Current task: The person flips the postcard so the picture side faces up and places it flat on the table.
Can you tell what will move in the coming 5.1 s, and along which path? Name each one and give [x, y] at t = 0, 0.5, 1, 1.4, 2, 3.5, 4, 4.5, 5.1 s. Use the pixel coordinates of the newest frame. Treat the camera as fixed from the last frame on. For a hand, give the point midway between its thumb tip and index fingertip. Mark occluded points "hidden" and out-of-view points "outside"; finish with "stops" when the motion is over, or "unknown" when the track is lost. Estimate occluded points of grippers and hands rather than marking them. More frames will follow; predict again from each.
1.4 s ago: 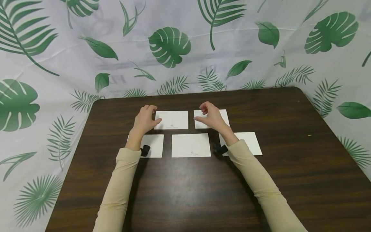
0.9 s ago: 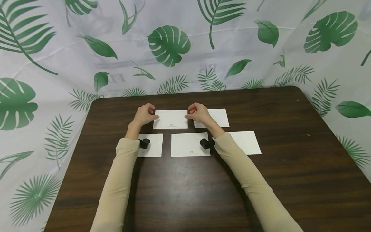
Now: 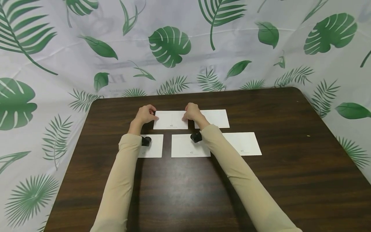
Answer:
pale pink postcard with red text: [171, 120] [171, 120] [171, 119] [171, 118] [170, 114] [170, 109] [169, 110] [169, 115] [170, 119]

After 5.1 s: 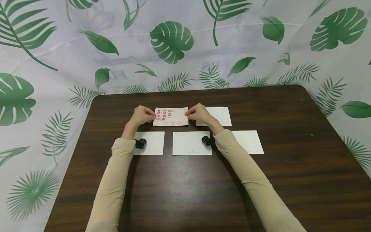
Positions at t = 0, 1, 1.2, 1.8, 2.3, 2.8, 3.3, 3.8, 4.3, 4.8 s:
left hand: [157, 117] [158, 118] [158, 118] [162, 115] [176, 111] [192, 110] [201, 111] stops
right hand: [188, 116] [188, 118] [188, 118] [189, 114] [200, 111] [210, 109] [219, 108] [225, 109] [228, 110] [228, 111]

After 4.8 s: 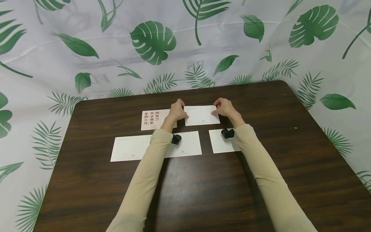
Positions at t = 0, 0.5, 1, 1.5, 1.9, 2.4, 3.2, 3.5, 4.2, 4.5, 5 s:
red postcard with white text: [202, 115] [202, 115] [202, 114] [201, 112] [200, 109] [200, 107] [201, 106] [202, 107] [203, 113] stops
right hand: [215, 109] [216, 110] [219, 112] [220, 110] [219, 108] [218, 106] [219, 104] [221, 104] [220, 111] stops

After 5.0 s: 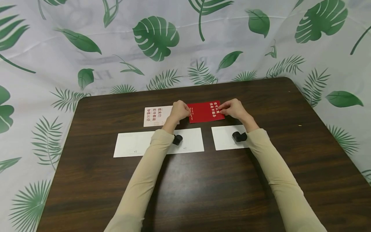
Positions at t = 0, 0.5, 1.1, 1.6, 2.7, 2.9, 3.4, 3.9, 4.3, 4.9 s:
left hand: [192, 113] [191, 114] [191, 112] [182, 111] [155, 121] [149, 122] [132, 128] [120, 134] stops
right hand: [222, 110] [221, 111] [220, 109] [210, 109] [173, 122] [167, 124] [156, 132] [154, 135] stops

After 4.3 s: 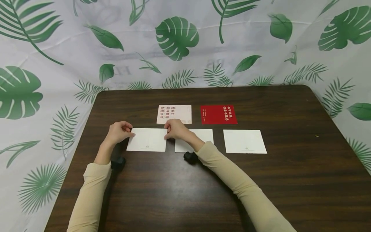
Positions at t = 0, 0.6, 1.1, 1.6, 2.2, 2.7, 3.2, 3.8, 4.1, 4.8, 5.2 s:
blue postcard with large white characters: [147, 140] [147, 140] [146, 139] [144, 132] [144, 128] [143, 129] [144, 132] [145, 138] stops
left hand: [134, 131] [134, 131] [133, 131] [129, 129] [127, 128] [126, 129] [128, 132] [130, 138] [131, 139] stops
right hand: [167, 134] [167, 134] [167, 136] [164, 130] [165, 127] [164, 130] [165, 133] [165, 140] [165, 142] [163, 143] [167, 140]

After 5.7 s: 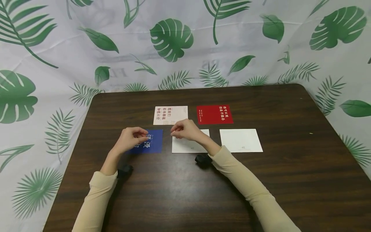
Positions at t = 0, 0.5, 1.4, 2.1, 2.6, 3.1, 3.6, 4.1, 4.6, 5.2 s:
dark navy postcard with white back: [191, 141] [191, 141] [191, 141] [192, 141] [192, 140] [191, 138] [191, 136] stops
left hand: [149, 136] [167, 133] [176, 136] [176, 137] [176, 136] [174, 137] stops
right hand: [173, 134] [186, 132] [204, 133] [207, 135] [207, 134] [210, 137] [211, 137] [211, 133] stops

